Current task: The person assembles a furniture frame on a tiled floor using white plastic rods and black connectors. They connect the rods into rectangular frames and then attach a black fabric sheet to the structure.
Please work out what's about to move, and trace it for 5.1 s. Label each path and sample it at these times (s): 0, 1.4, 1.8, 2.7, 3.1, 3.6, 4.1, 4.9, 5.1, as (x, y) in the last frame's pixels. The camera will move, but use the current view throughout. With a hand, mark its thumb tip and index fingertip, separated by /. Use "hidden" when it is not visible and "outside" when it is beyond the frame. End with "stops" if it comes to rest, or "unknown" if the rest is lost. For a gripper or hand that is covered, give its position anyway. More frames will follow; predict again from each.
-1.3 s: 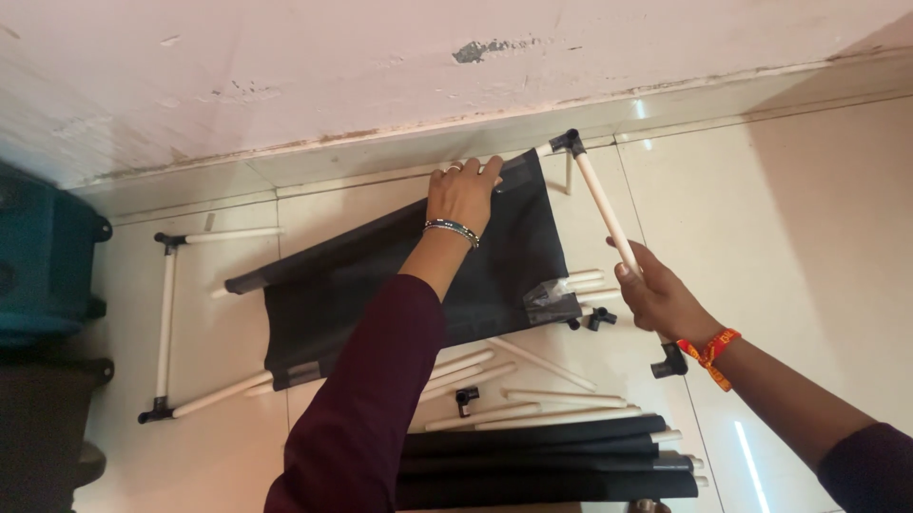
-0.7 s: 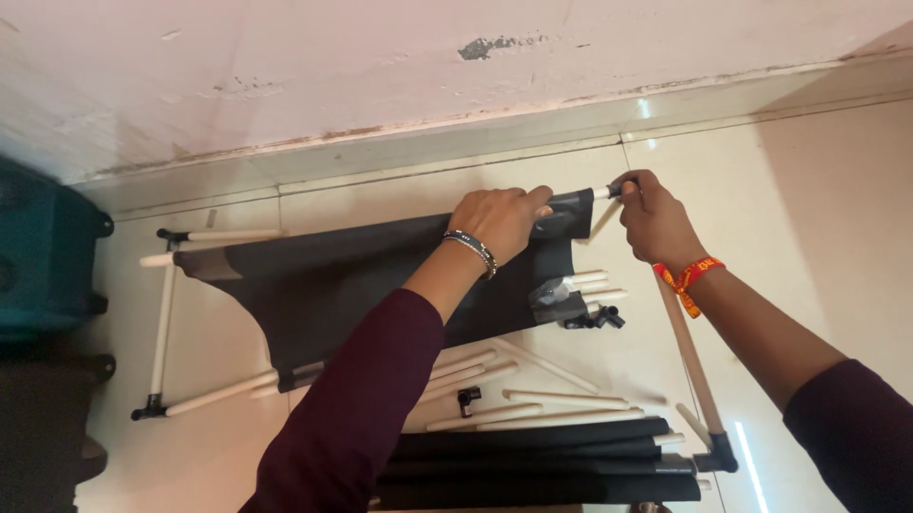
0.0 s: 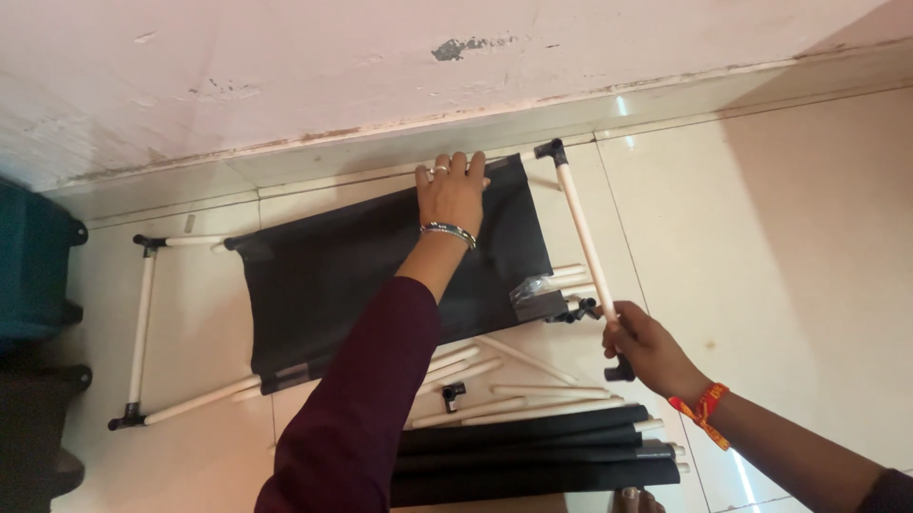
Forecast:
black fabric sheet on two rods: (385, 268) (392, 218) (387, 215) (396, 213) (429, 221) (441, 238) stops
white rod frame with black connectors: (589, 256) (629, 205) (626, 205) (622, 201) (626, 203) (626, 207) (601, 219) hidden hidden
white rod frame with black connectors: (141, 329) (141, 329) (141, 329) (141, 329) (141, 329) (141, 329) (141, 329) (146, 347) (153, 341)
left hand: (489, 179)/(478, 157) (557, 320)/(584, 289) (561, 321)/(586, 295) (564, 318)/(586, 292) (496, 313)/(539, 277) (223, 392)/(202, 373) (146, 418)/(82, 448) (122, 433)/(100, 437) (125, 427)/(122, 421)
right hand: (604, 321)/(592, 310) (650, 237)/(625, 260) (651, 234)/(628, 259) (644, 233)/(624, 257) (642, 238)/(622, 261) (625, 250)/(635, 253) (442, 357)/(417, 321) (297, 332)/(269, 309) (292, 335)/(262, 316)

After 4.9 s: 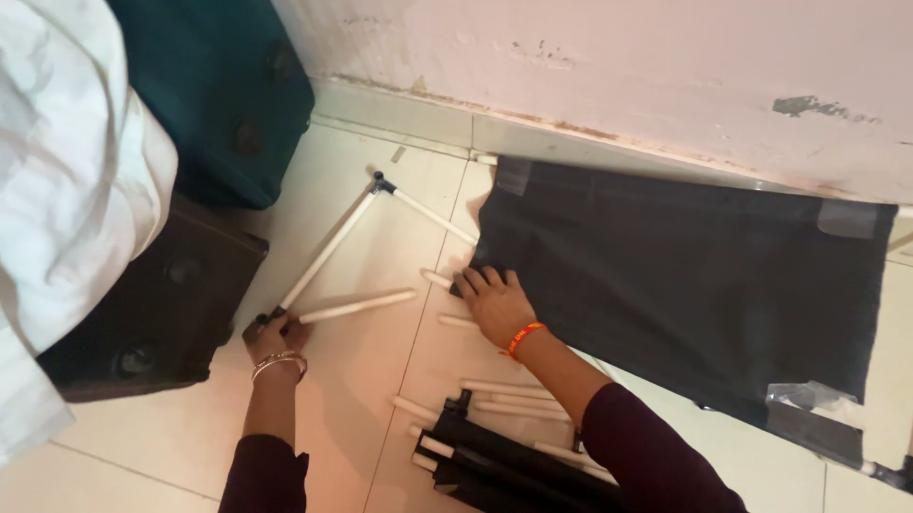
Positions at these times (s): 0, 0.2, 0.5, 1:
white rod frame with black connectors: (327, 249) (335, 248) (354, 251) (367, 309)
left hand: (284, 317)/(265, 311) (290, 314)/(288, 307) (321, 324)/(317, 313) (350, 384)/(352, 360)
right hand: (475, 307)/(460, 273) (474, 309)/(456, 277) (428, 345)/(413, 306) (425, 411)/(420, 386)

